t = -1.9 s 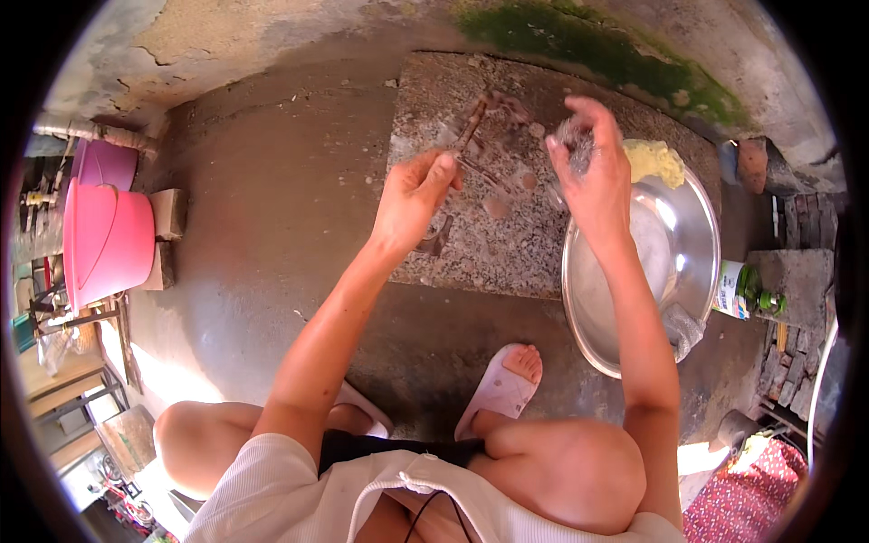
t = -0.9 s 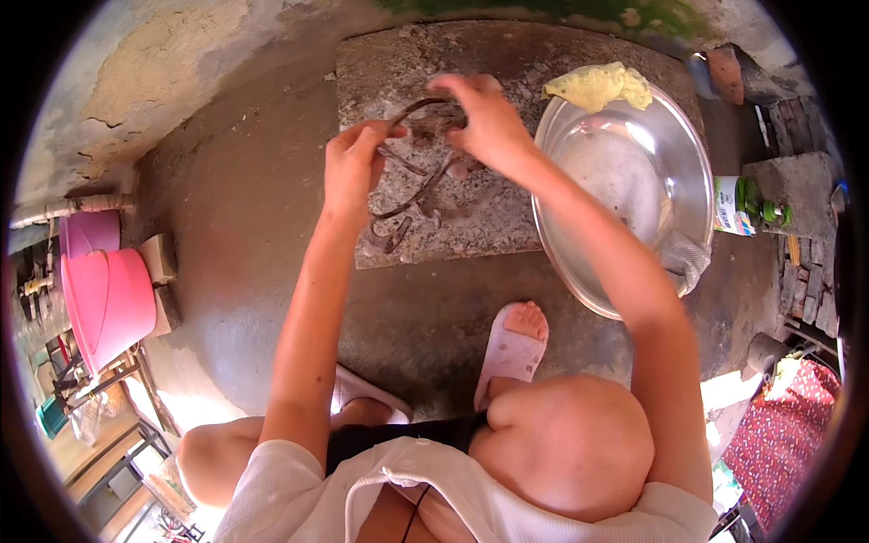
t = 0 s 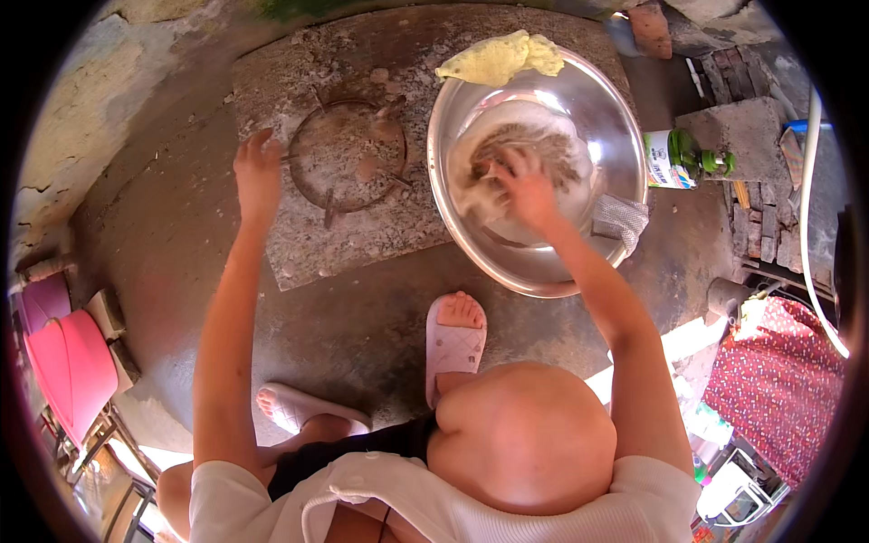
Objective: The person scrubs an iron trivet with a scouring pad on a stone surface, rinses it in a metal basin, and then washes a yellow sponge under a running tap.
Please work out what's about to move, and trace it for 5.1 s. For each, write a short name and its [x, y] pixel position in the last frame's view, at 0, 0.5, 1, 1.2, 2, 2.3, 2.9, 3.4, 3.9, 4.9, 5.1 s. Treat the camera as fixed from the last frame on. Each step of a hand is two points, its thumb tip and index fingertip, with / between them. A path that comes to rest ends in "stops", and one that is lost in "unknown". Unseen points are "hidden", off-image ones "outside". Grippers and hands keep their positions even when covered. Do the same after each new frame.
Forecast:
round iron trivet: [348, 155] [348, 155] [348, 155] [348, 155] [348, 155] [327, 157] [318, 137] [334, 129] [333, 127] [334, 124] [335, 112]
steel wool scouring ball: [505, 159] [509, 187] [523, 219] [523, 219] [523, 219] [508, 221] [427, 88] [311, 73] [333, 49] [192, 138] [202, 137]
large metal basin: [538, 170] [538, 170] [538, 170] [538, 170] [547, 171] [544, 166] [594, 77] outside outside outside outside
yellow sponge cloth: [500, 57] [500, 57] [500, 57] [500, 57] [500, 57] [519, 56] outside outside outside outside outside
silver mesh scouring cloth: [621, 221] [621, 221] [621, 221] [621, 221] [621, 221] [600, 259] [782, 192] hidden hidden hidden hidden
left hand: [279, 137]/[275, 127] [364, 174]/[377, 138] [356, 147]/[363, 144] [373, 138]/[378, 148] [354, 171]/[345, 164] [377, 194]/[361, 186] [354, 89]/[349, 93] [370, 63]/[370, 55] [366, 87]/[361, 87] [333, 103]/[324, 108] [322, 100]/[314, 102]
right hand: [509, 186]/[506, 155] [522, 189]/[517, 169] [480, 124]/[456, 135] [503, 106]/[493, 90] [630, 198]/[637, 197] [629, 222]/[625, 216] [789, 103]/[776, 96] unknown

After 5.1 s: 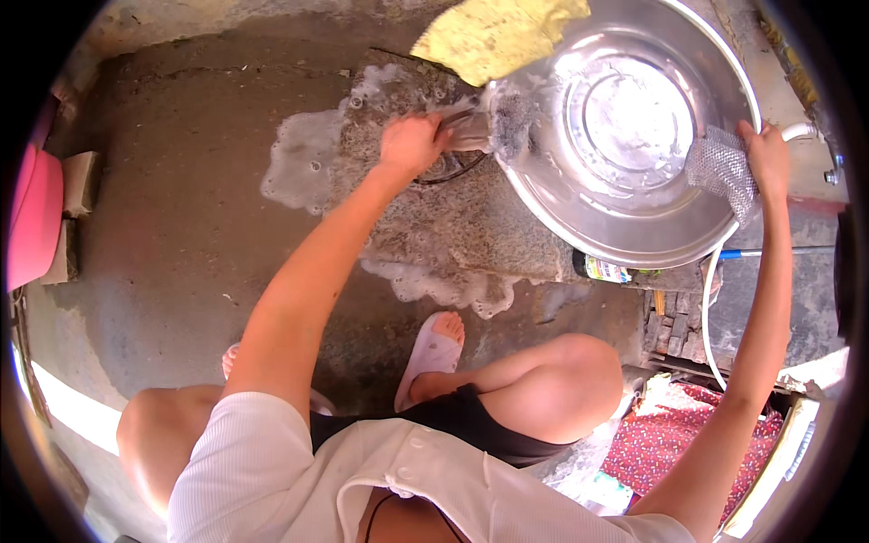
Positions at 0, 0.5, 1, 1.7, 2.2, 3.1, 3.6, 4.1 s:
round iron trivet: [441, 143] [418, 125] [400, 125] [412, 121] [466, 132] stops
steel wool scouring ball: [509, 125] [480, 213] [480, 213] [480, 213] [480, 213] hidden hidden hidden
large metal basin: [623, 129] [587, 202] [596, 190] [536, 213] stops
yellow sponge cloth: [497, 33] [541, 126] [494, 111] [494, 111] [498, 100] [628, 234] stops
silver mesh scouring cloth: [721, 168] [653, 240] [654, 231] [558, 284] [648, 273] hidden hidden hidden
left hand: [449, 131]/[435, 127] [384, 99]/[377, 107] [347, 102]/[346, 117] [351, 103]/[339, 92] [467, 112]/[463, 102] [549, 160]/[559, 167] [558, 178]/[549, 183] [520, 147]/[517, 151]
right hand: [745, 119]/[752, 135] [673, 202]/[679, 208] [673, 197]/[681, 202] [575, 273]/[572, 280] [788, 227]/[793, 221] [566, 161]/[561, 151] [553, 154]/[545, 154] [517, 144]/[516, 133]

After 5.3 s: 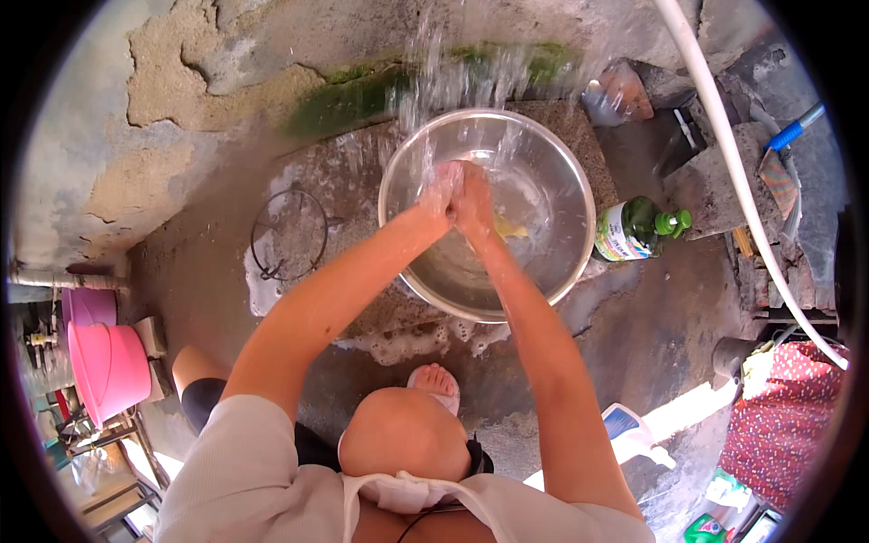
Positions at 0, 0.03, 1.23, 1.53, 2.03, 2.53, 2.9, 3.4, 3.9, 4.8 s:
large metal basin: [487, 216] [487, 216] [487, 216] [487, 216] [487, 216] [487, 216] [487, 216] [487, 216] [448, 232] [474, 233]
yellow sponge cloth: [508, 228] [508, 228] [403, 211] [413, 224] [406, 224] [411, 214] [406, 241] [402, 281] [351, 270] [338, 302]
left hand: [453, 170]/[456, 178] [454, 166]/[459, 176] [414, 187]/[420, 188] [423, 197]/[436, 196] [417, 198]/[433, 197] [414, 187]/[441, 191] [423, 239]/[423, 210] [415, 277]/[427, 257] [390, 251]/[389, 231] [368, 258]/[367, 252]
right hand: [448, 173]/[445, 168] [450, 174]/[449, 167] [441, 182]/[438, 177] [436, 171]/[425, 169] [428, 185]/[437, 175] [461, 165]/[441, 163] [471, 192]/[467, 180] unknown

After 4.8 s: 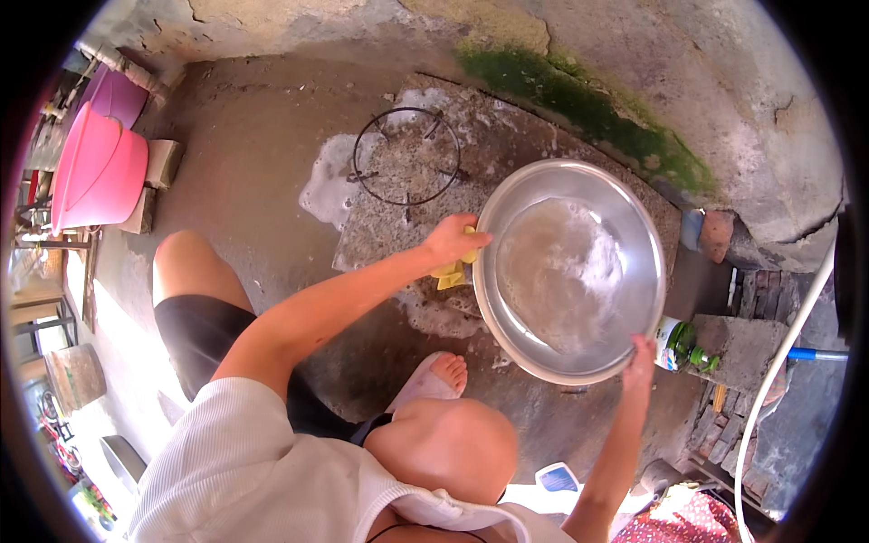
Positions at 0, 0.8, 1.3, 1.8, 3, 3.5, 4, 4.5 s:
round iron trivet: [406, 156] [469, 187] [493, 201] [442, 181] [430, 176] stops
large metal basin: [570, 271] [619, 219] [652, 173] [648, 244] [602, 253] stops
yellow sponge cloth: [456, 265] [406, 211] [433, 217] [372, 178] [552, 261] [553, 277] stops
left hand: [490, 236]/[484, 228] [426, 186]/[416, 180] [449, 194]/[443, 186] [396, 157]/[390, 150] [582, 265]/[579, 244] [630, 289]/[643, 279] [660, 245]/[663, 251] [605, 211]/[605, 217]
right hand: [637, 331]/[639, 324] [742, 191]/[733, 191] [768, 196]/[775, 173] [699, 322]/[703, 317] [670, 343]/[674, 329] unknown

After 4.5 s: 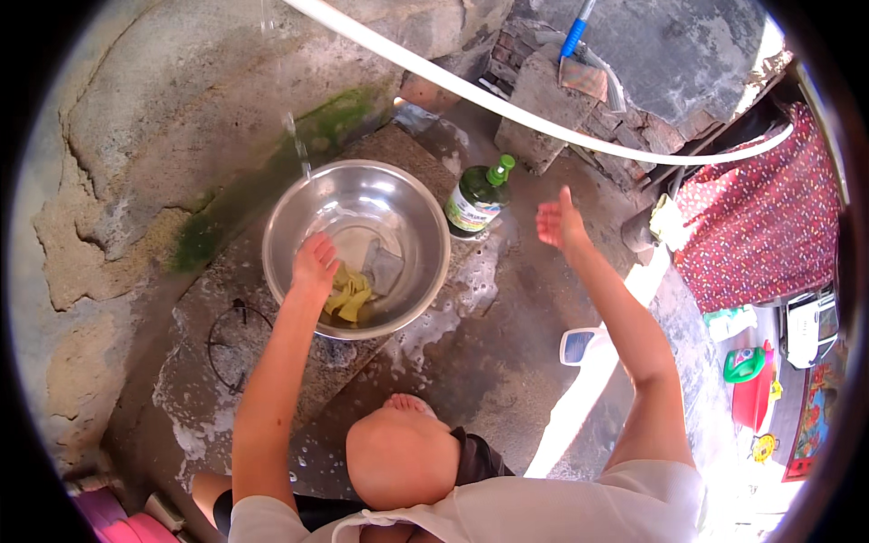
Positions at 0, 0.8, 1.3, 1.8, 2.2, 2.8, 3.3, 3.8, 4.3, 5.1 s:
left hand: [317, 233]/[327, 231] [320, 244]/[346, 233] [295, 267]/[332, 246] [305, 201]/[350, 200] [318, 205]/[335, 196] [331, 202]/[334, 210] [314, 194]/[333, 188] [309, 197]/[316, 200] [346, 205]/[341, 191] [295, 179]/[313, 180]
right hand: [561, 185]/[535, 209] [480, 179]/[437, 203] [326, 277]/[315, 254] [334, 214]/[318, 191] [319, 184]/[303, 179] [319, 210]/[319, 207] [311, 215]/[310, 204] [305, 215]/[303, 220] [316, 219]/[312, 194] [310, 170]/[298, 178]

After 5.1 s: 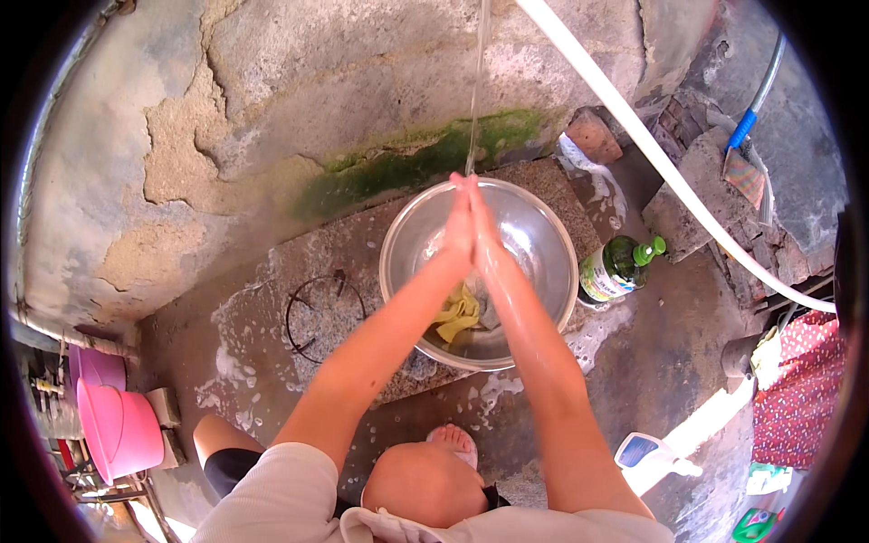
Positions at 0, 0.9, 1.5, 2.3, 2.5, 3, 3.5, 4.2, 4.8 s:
left hand: [456, 178]/[472, 185] [486, 212]/[467, 192] [479, 202]/[475, 220] [491, 182]/[499, 188] [519, 222]/[517, 213] [429, 300]/[444, 261] [438, 272]/[441, 258] [415, 295]/[420, 300] [420, 304]/[425, 307]
right hand: [476, 175]/[458, 178] [490, 184]/[460, 187] [408, 217]/[406, 213] [423, 281]/[419, 262] [445, 246]/[441, 242] [543, 239]/[486, 255] [583, 395]/[570, 390] [553, 399]/[557, 366] [578, 503]/[598, 444]

